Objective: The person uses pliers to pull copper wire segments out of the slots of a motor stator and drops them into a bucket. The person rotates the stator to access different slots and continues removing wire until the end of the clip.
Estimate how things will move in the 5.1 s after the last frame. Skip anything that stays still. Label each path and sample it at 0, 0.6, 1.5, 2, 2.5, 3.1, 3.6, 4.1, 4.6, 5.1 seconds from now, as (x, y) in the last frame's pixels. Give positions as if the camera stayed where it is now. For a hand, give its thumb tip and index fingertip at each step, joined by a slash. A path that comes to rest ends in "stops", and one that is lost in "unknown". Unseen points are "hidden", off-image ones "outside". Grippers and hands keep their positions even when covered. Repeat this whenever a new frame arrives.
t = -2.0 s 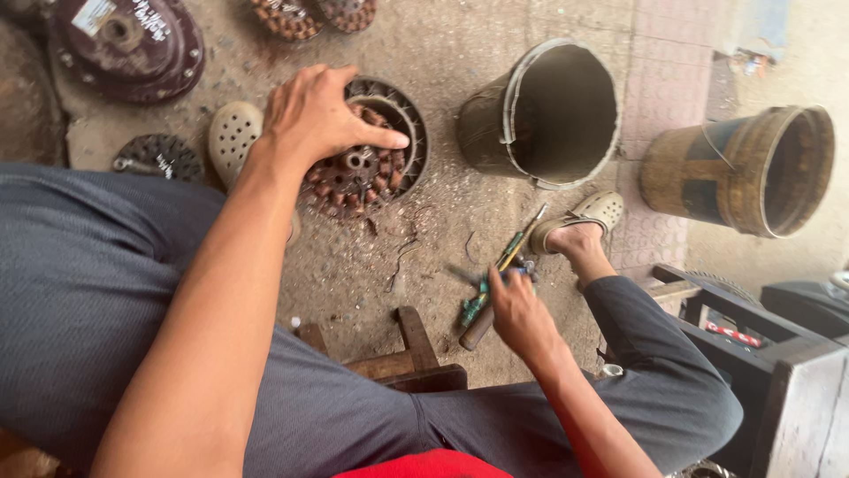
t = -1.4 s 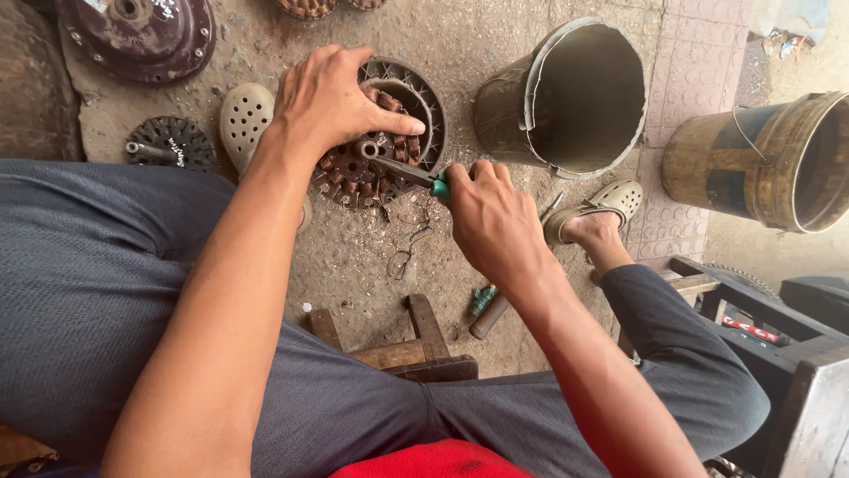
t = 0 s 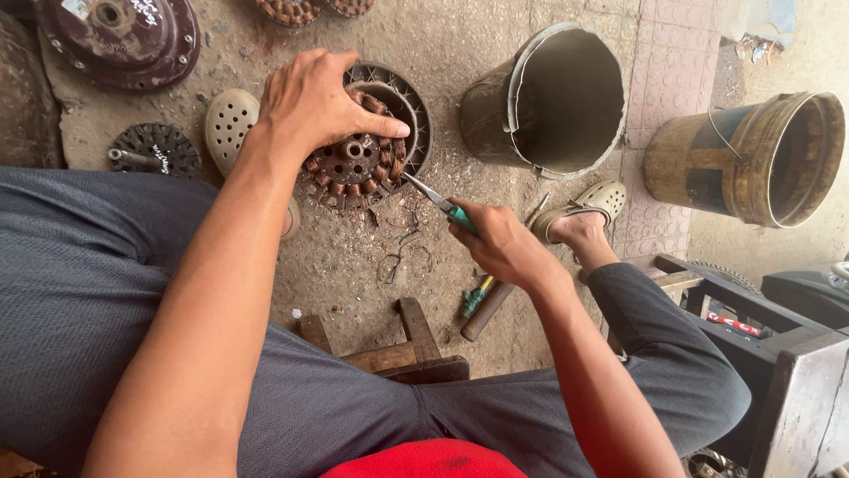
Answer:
green-handled needle-nose pliers: (451, 211) (436, 199) (437, 206) (418, 237) (460, 189) (407, 236) (471, 175) (419, 229) (436, 224) (525, 161)
small copper wire bundle: hidden hidden hidden hidden hidden hidden hidden (400, 167) (404, 165) (552, 66)
right hand: (451, 224)/(451, 218) (443, 200)/(435, 176) (449, 209)/(455, 195) (432, 224)/(429, 263) (448, 220)/(465, 211) (430, 241)/(399, 260) (478, 193)/(486, 150) (426, 234)/(403, 252) (437, 244)/(430, 252) (509, 183)/(497, 172)

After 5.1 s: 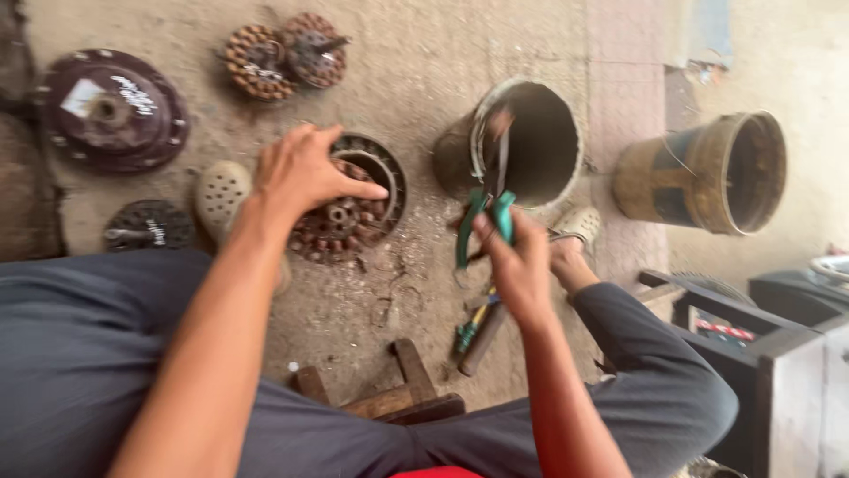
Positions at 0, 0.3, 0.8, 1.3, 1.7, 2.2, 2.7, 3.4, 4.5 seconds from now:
green-handled needle-nose pliers: (491, 202) (506, 257) (557, 233) (553, 272) (529, 223) (518, 206) (511, 205) (479, 243) (507, 241)
motor stator with cut copper windings: (338, 212) (336, 214) (334, 206) (331, 208) (328, 207) (332, 210) (331, 213) (333, 208) (377, 202)
small copper wire bundle: (500, 122) (505, 206) (542, 199) (544, 232) (538, 179) (533, 180) (524, 185) hidden hidden
left hand: (378, 203)/(337, 134) (379, 201)/(336, 127) (379, 195)/(338, 121) (378, 195)/(334, 121) (376, 198)/(333, 123) (378, 199)/(336, 127) (378, 199)/(335, 126) (377, 202)/(336, 125) (352, 214)/(342, 246)
right hand: (480, 222)/(469, 213) (499, 271)/(494, 258) (553, 257)/(564, 216) (553, 297)/(563, 265) (530, 237)/(524, 224) (512, 239)/(505, 225) (504, 236)/(493, 217) (466, 279)/(462, 228) (477, 259)/(491, 227)

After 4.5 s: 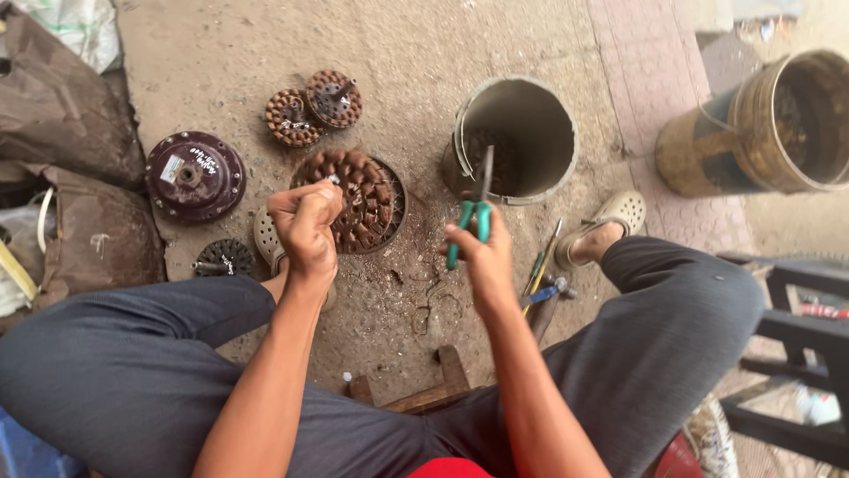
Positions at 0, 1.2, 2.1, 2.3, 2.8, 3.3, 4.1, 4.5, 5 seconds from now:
green-handled needle-nose pliers: (476, 208) (428, 251) (420, 242) (427, 243) (404, 267) (418, 263) (522, 199) (541, 219) (437, 261)
motor stator with cut copper windings: (340, 190) (356, 199) (353, 199) (353, 202) (356, 204) (353, 204) (353, 204) (353, 211) (350, 211)
small copper wire bundle: hidden hidden hidden hidden (385, 222) (382, 220) (523, 149) hidden hidden
left hand: (320, 202)/(320, 230) (336, 152)/(320, 155) (339, 155)/(326, 160) (338, 157)/(325, 162) (346, 158)/(333, 160) (361, 167)/(328, 164) (360, 168)/(328, 166) (363, 168)/(333, 162) (368, 179)/(347, 166)
right hand: (448, 229)/(462, 201) (427, 265)/(423, 241) (423, 247)/(415, 229) (434, 257)/(438, 260) (411, 247)/(391, 272) (414, 292)/(420, 280) (522, 226)/(507, 204) (547, 235)/(551, 204) (434, 282)/(427, 257)

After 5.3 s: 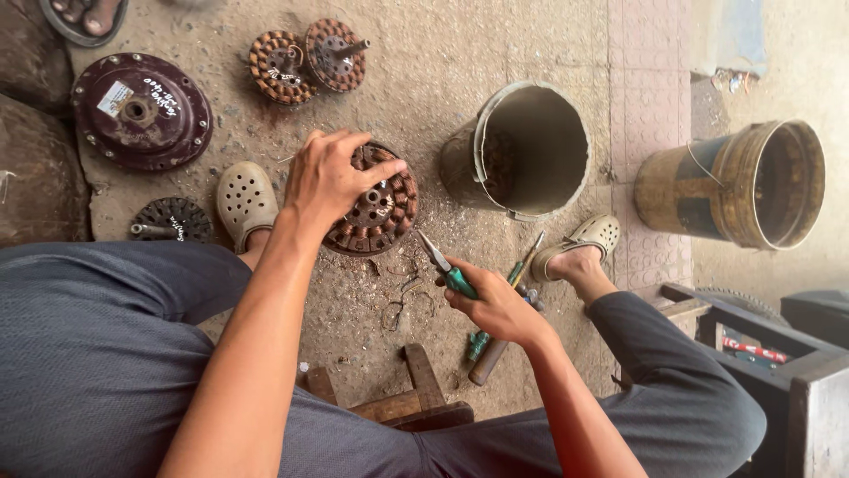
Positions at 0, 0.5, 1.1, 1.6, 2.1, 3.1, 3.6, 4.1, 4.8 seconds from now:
green-handled needle-nose pliers: (451, 274) (447, 262) (430, 284) (433, 272) (449, 245) (446, 261) (465, 250) (530, 231) (558, 251)
small copper wire bundle: hidden hidden (403, 226) (393, 220) (401, 223) (402, 216) (420, 240) (543, 183) (539, 212)
right hand: (439, 293)/(435, 252) (449, 254)/(444, 248) (433, 244)/(405, 279) (431, 320)/(430, 260) (456, 252)/(455, 211) (445, 295)/(438, 289) (476, 255)/(480, 240) (523, 265)/(507, 235) (553, 271)/(577, 235)

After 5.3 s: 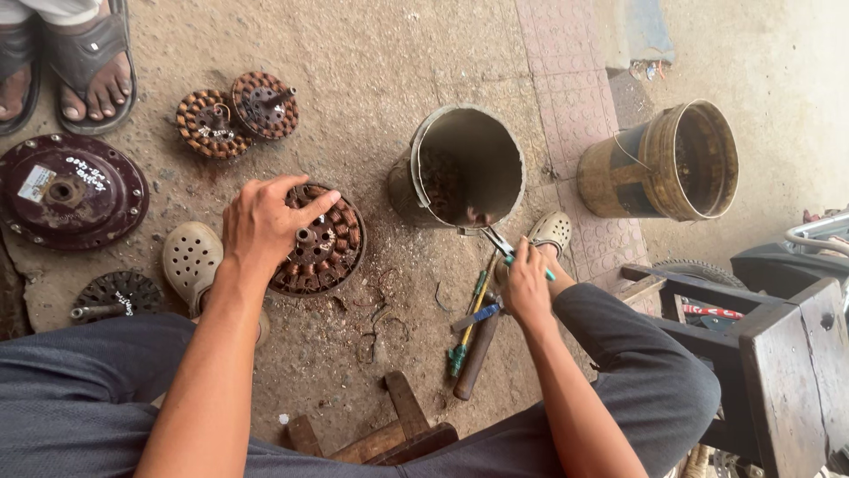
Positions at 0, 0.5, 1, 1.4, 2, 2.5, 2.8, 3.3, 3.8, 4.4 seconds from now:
green-handled needle-nose pliers: (512, 256) (449, 286) (413, 282) (398, 269) (407, 281) (396, 291) (394, 289) (405, 270) (403, 276) (401, 284)
left hand: (336, 201)/(304, 183) (344, 213)/(317, 189) (348, 219)/(321, 193) (353, 224)/(323, 200) (353, 225)/(323, 198) (352, 216)/(320, 189) (351, 219)/(320, 192) (353, 220)/(321, 193) stops
right hand: (511, 270)/(527, 239) (450, 315)/(437, 274) (412, 301)/(398, 266) (392, 270)/(389, 254) (396, 282)/(412, 310) (421, 297)/(370, 284) (396, 301)/(369, 290) (414, 267)/(397, 250) (396, 290)/(381, 275) (402, 303)/(366, 284)

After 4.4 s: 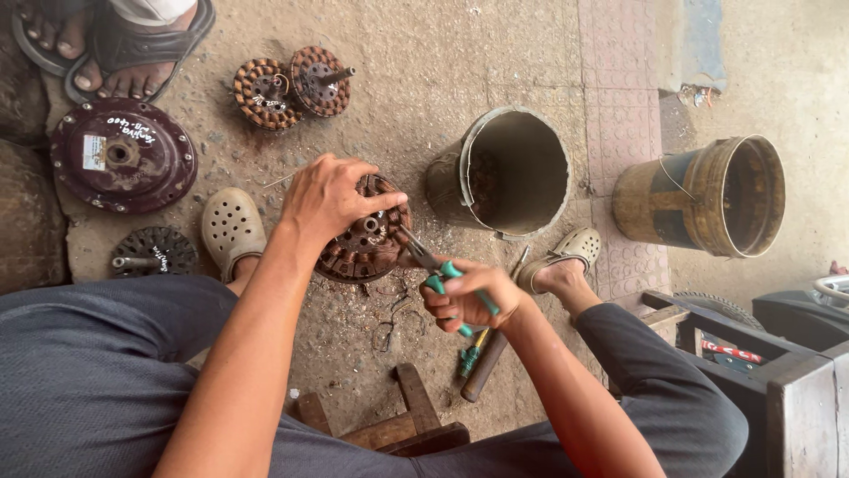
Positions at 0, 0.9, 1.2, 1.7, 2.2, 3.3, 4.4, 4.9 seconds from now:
green-handled needle-nose pliers: (440, 274) (495, 316) (573, 250) (502, 268) (525, 354) (460, 364) (445, 317) (445, 310)
motor stator with cut copper windings: (361, 227) (358, 223) (356, 222) (357, 210) (363, 214) (389, 246) stops
small copper wire bundle: (399, 235) (504, 273) (598, 206) hidden hidden hidden hidden hidden
left hand: (403, 205)/(370, 176) (398, 205)/(367, 174) (397, 201)/(369, 175) (389, 170)/(360, 147) (336, 197)/(283, 126) (406, 248)/(414, 191) (415, 251)/(417, 191) (413, 253)/(413, 193)
right hand: (441, 294)/(405, 269) (473, 314)/(468, 306) (556, 266)/(565, 233) (504, 288)/(501, 266) (518, 366)/(500, 344) (468, 406)/(456, 342) (478, 371)/(450, 307) (467, 358)/(443, 301)

